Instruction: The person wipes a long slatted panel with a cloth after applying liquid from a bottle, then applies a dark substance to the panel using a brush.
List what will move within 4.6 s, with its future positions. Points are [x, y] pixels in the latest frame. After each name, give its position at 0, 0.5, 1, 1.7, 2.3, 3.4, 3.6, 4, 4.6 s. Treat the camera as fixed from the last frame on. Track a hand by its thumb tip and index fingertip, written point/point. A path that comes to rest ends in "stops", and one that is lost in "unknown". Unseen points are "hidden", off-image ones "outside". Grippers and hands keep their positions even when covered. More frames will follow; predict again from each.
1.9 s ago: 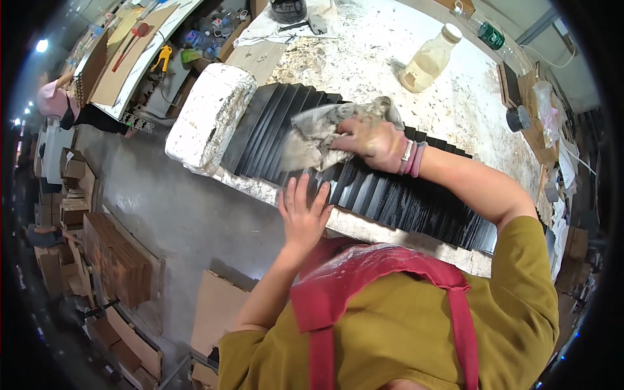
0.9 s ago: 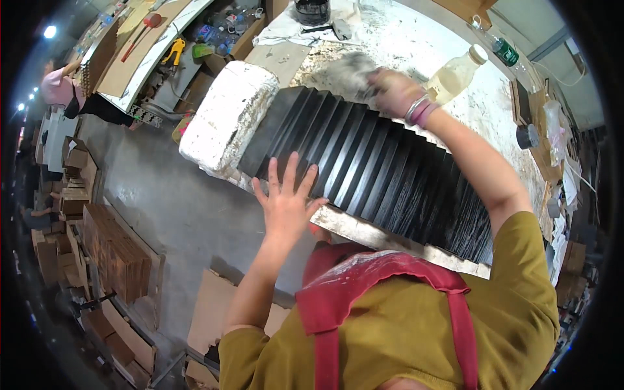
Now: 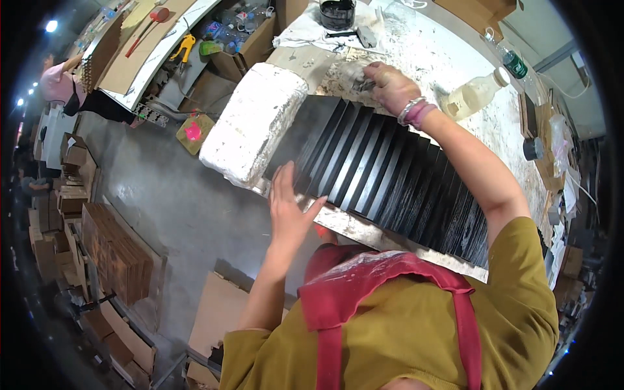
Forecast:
stained grey cloth: [349, 80] [261, 186] [313, 105] [343, 130] [371, 126] [383, 173] [407, 149] [421, 188] [419, 154]
left hand: [317, 197]/[288, 165] [313, 202]/[277, 176] [313, 197]/[284, 169] [308, 171]/[297, 146] [318, 176]/[297, 144] [390, 127]/[379, 123] [396, 124]/[383, 124] [381, 136]/[380, 115] [392, 148]/[412, 118]
right hand: [366, 89]/[352, 75] [303, 170]/[282, 156] [350, 110]/[334, 97] [374, 132]/[360, 126] [393, 150]/[381, 145] [366, 190]/[370, 188] [383, 174]/[385, 167] [423, 211]/[433, 201] [421, 176]/[430, 167]

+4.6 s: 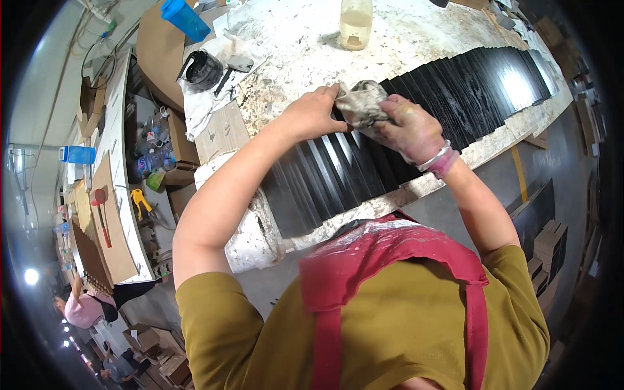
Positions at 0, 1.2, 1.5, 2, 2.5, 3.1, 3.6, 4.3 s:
stained grey cloth: [365, 107] [375, 111] [377, 110] [366, 189] [264, 77] [340, 118] [363, 117] [413, 108]
left hand: [343, 124]/[332, 85] [339, 147]/[329, 94] [334, 125]/[333, 91] [339, 93]/[334, 81] [281, 77]/[272, 65] [327, 136]/[334, 122] [342, 126]/[356, 108] [398, 111]/[409, 96]
right hand: [384, 122]/[383, 107] [394, 122]/[398, 108] [396, 120]/[397, 107] [396, 195]/[393, 183] [360, 147]/[370, 103] [340, 190]/[343, 151] [336, 188]/[340, 153] [359, 158]/[382, 120]

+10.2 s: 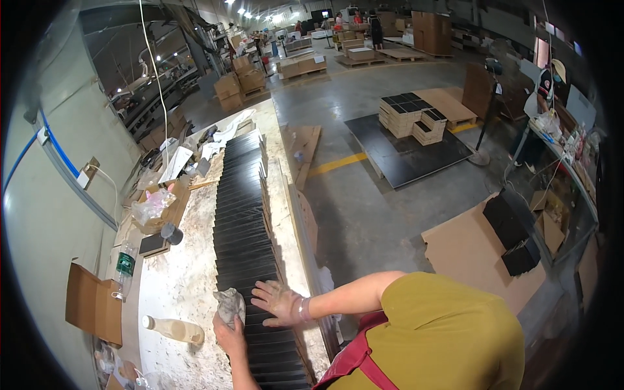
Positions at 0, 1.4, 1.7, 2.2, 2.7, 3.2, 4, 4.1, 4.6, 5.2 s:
stained grey cloth: [230, 306] [225, 302] [226, 309] [211, 280] [188, 281] stops
left hand: [236, 318]/[217, 312] [228, 316]/[214, 309] [235, 316]/[221, 304] [217, 289]/[205, 283] [195, 338]/[174, 337] outside outside outside outside [322, 379]/[290, 386]
right hand: [267, 321]/[255, 298] [277, 326]/[255, 303] [275, 335]/[255, 314] [278, 306]/[255, 284] [271, 276]/[252, 274] [234, 375]/[218, 379] outside outside [236, 339]/[213, 342] [274, 334]/[247, 340]

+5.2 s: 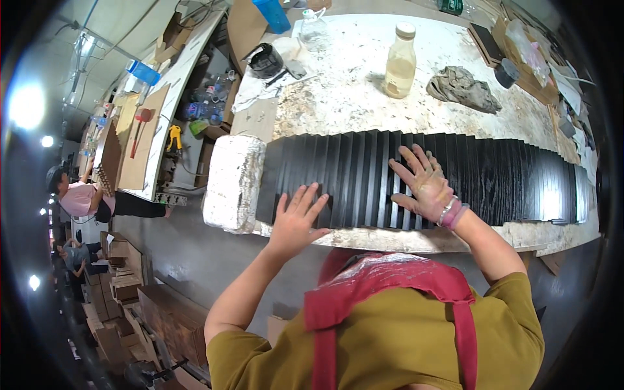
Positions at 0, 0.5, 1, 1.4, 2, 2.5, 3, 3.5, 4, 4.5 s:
grey sponge brush: [295, 69] [295, 69] [293, 69] [298, 64] [293, 57] [269, 45] [258, 45] [273, 49] [273, 48] [266, 52]
left hand: [326, 232]/[325, 197] [225, 131]/[223, 124] [236, 73]/[234, 70] [245, 65]/[247, 61] [258, 59]/[256, 61] [243, 50]/[245, 54] [236, 45]/[238, 50] [240, 54]/[240, 56] [252, 62]/[253, 63] [249, 61]/[251, 63]
right hand: [397, 198]/[395, 162] [336, 92]/[338, 88] [301, 75]/[309, 62] [301, 70]/[310, 60] [305, 54]/[303, 58] [274, 48]/[282, 38] [263, 48]/[271, 39] [285, 46]/[280, 51] [284, 45]/[278, 51] [278, 48]/[274, 54]

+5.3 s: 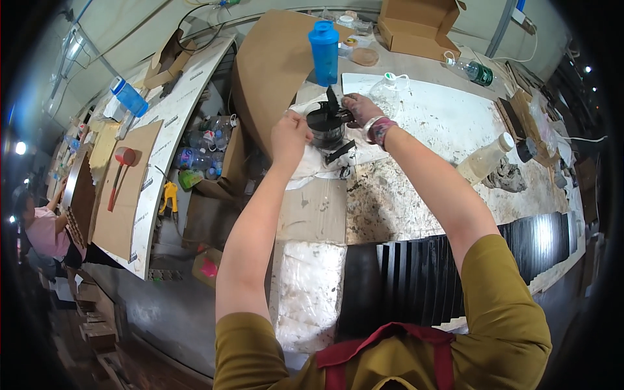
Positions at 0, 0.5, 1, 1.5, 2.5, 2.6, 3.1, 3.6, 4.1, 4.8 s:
grey sponge brush: [334, 102] [335, 108] [336, 108] [329, 113] [331, 109] [332, 110] [335, 110] [328, 110] [343, 120] [353, 120]
left hand: [303, 118]/[305, 123] [302, 124]/[303, 128] [296, 120]/[298, 123] [302, 115]/[301, 120] [305, 122]/[307, 126] [305, 120]/[307, 124] [305, 121]/[306, 126] [310, 113]/[308, 118] [295, 112]/[297, 115] [293, 114]/[291, 119]
right hand: [341, 99]/[339, 99] [347, 106]/[338, 112] [346, 105]/[337, 108] [339, 108]/[335, 113] [345, 109]/[336, 116] [345, 111]/[336, 117] [350, 108]/[340, 111] [334, 117]/[338, 110] [351, 117]/[346, 121] [366, 122]/[360, 127]

